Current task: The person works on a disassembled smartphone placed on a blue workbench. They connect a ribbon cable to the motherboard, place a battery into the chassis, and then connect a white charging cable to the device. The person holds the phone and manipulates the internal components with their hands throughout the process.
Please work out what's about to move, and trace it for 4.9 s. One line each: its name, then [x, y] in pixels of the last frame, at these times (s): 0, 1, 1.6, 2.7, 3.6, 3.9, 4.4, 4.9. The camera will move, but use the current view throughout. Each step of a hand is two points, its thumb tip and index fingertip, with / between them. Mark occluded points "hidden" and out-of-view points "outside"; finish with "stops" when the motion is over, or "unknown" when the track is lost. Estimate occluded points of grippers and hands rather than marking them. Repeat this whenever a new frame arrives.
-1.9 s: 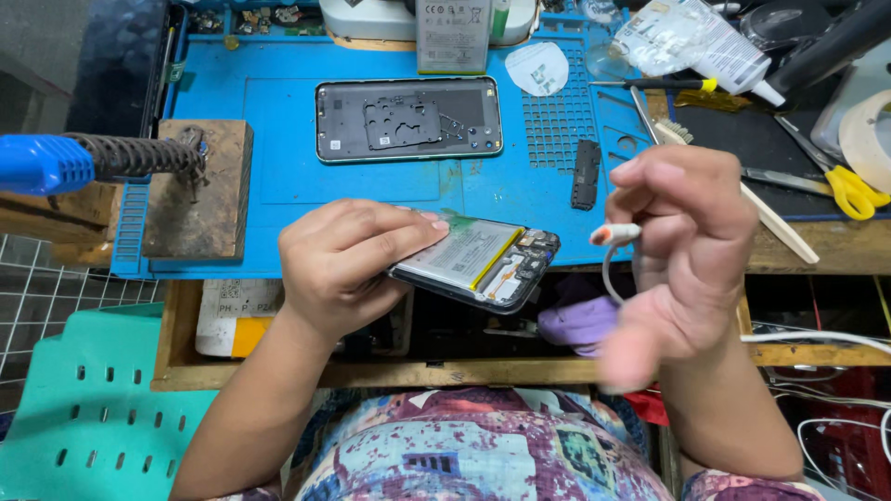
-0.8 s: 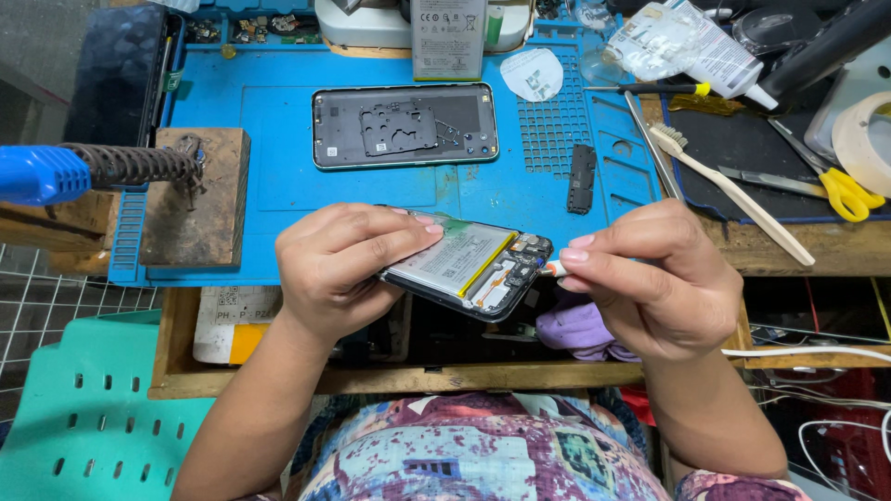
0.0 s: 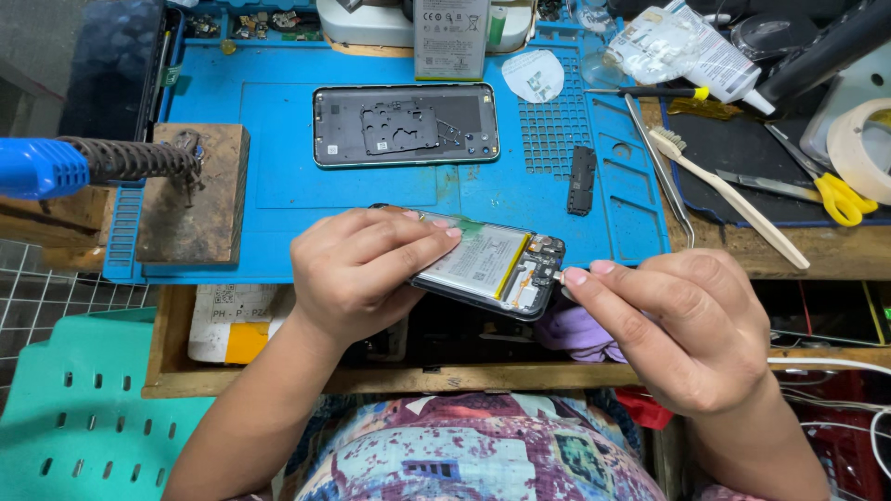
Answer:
opened smartphone with exposed battery: [459, 256] [461, 243] [466, 239] [480, 245] [468, 236] [471, 242] [451, 259] [450, 263]
white charging cable: [564, 277] hidden [682, 244] [689, 256] [709, 279] [716, 287] [567, 271] hidden
left hand: [432, 266]/[451, 232] [445, 249]/[458, 224] [405, 243]/[416, 222] [406, 259]/[420, 234] [408, 242]/[420, 216] [416, 245]/[444, 196] [480, 279]/[499, 248] [485, 282]/[497, 253]
right hand: [595, 305]/[575, 273] [565, 254]/[554, 245] [573, 259]/[544, 217] [563, 246]/[538, 220] [578, 237]/[564, 228] [571, 246]/[562, 241] [565, 277]/[552, 238] [572, 273]/[564, 263]

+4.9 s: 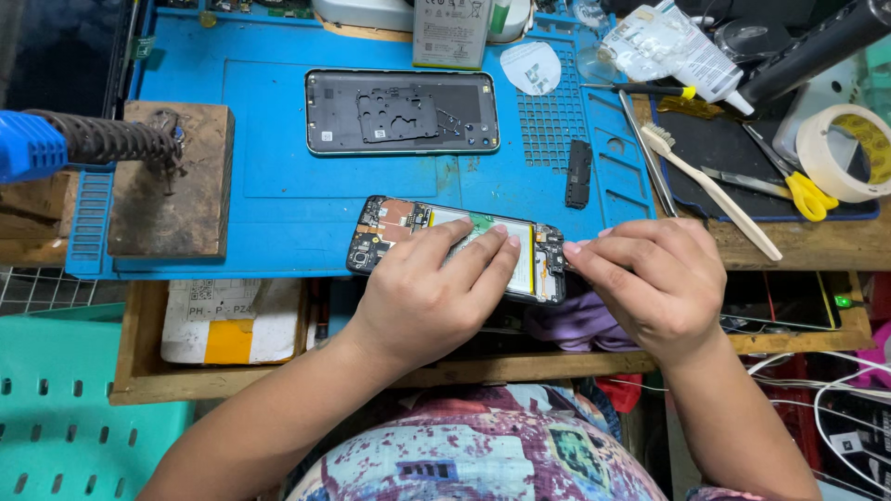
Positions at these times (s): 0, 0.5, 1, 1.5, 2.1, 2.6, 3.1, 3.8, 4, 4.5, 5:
opened smartphone with exposed battery: [457, 250] [456, 252] [459, 252] [460, 252] [460, 252] [462, 247] [497, 193] [463, 184] [464, 184] stops
left hand: [494, 270]/[507, 241] [496, 270]/[508, 240] [497, 270]/[510, 242] [496, 271]/[509, 243] [498, 271]/[510, 242] [507, 254]/[510, 234] [488, 214]/[485, 93] [430, 198]/[379, 68] [427, 195]/[373, 70] [432, 193]/[381, 71] [434, 197]/[394, 83]
right hand: [577, 261]/[573, 251] [577, 264]/[569, 255] [579, 271]/[574, 256] [563, 265]/[565, 257] [564, 263]/[561, 258] [574, 254]/[565, 249] [568, 214]/[575, 199] [568, 218]/[582, 192] [565, 219]/[583, 192] [559, 220]/[580, 195] [561, 212]/[583, 188]

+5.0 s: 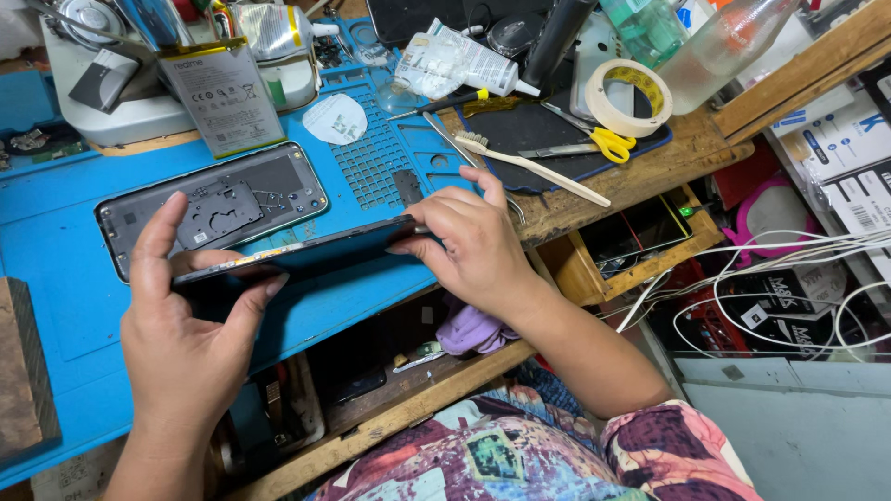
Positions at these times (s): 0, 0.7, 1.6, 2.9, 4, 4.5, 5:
left hand: [274, 285]/[174, 201] [270, 281]/[235, 254] [375, 251]/[363, 241] [254, 284]/[238, 255] [250, 282]/[235, 245] [252, 281]/[237, 259] [249, 283]/[236, 263]
right hand: [402, 249]/[410, 222] [412, 247]/[410, 234] [405, 254]/[409, 234] [404, 247]/[401, 237] [398, 249]/[391, 211] [405, 267]/[395, 212] [417, 241]/[415, 227]

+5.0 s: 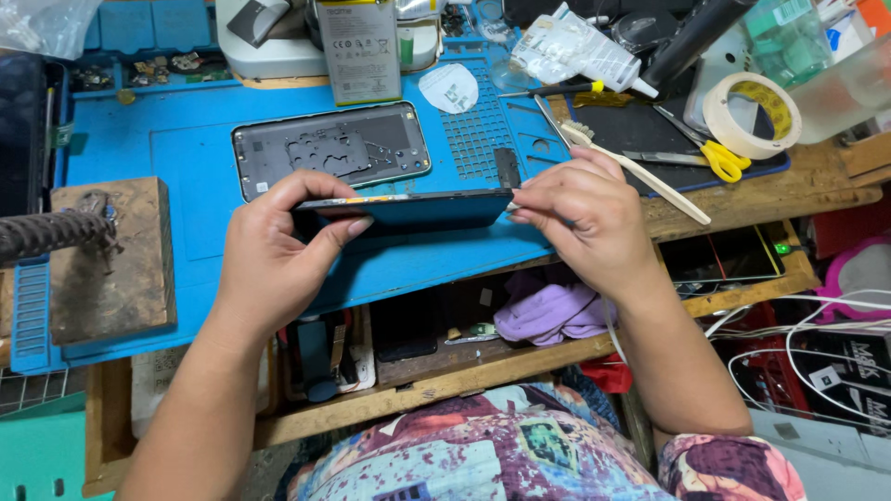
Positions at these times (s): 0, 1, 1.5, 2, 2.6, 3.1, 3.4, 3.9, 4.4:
right hand: [517, 219]/[519, 205] [513, 214]/[517, 203] [511, 214]/[517, 202] [496, 220]/[514, 201] stops

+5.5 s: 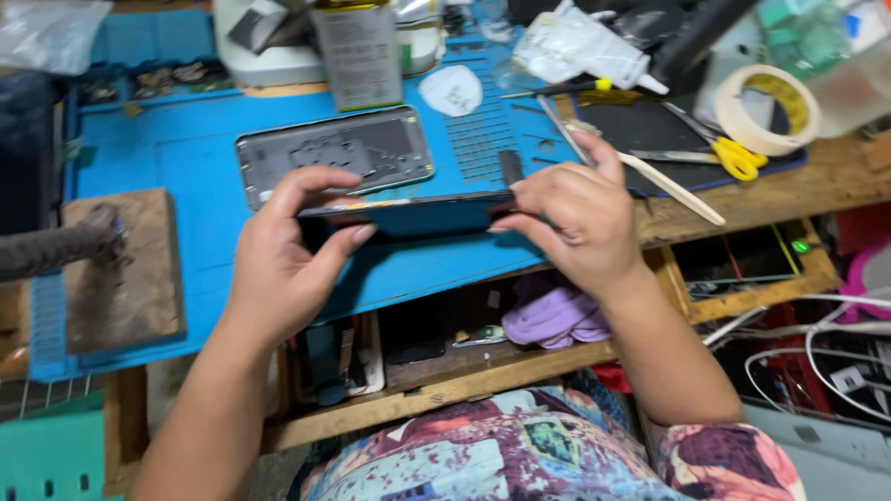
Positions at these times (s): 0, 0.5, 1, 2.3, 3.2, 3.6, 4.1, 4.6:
right hand: [496, 229]/[522, 218] [497, 228]/[518, 223] [496, 229]/[512, 225] [497, 229]/[518, 217] [497, 228]/[516, 216] [509, 237]/[518, 199] [528, 213]/[522, 198] [525, 213]/[519, 200]

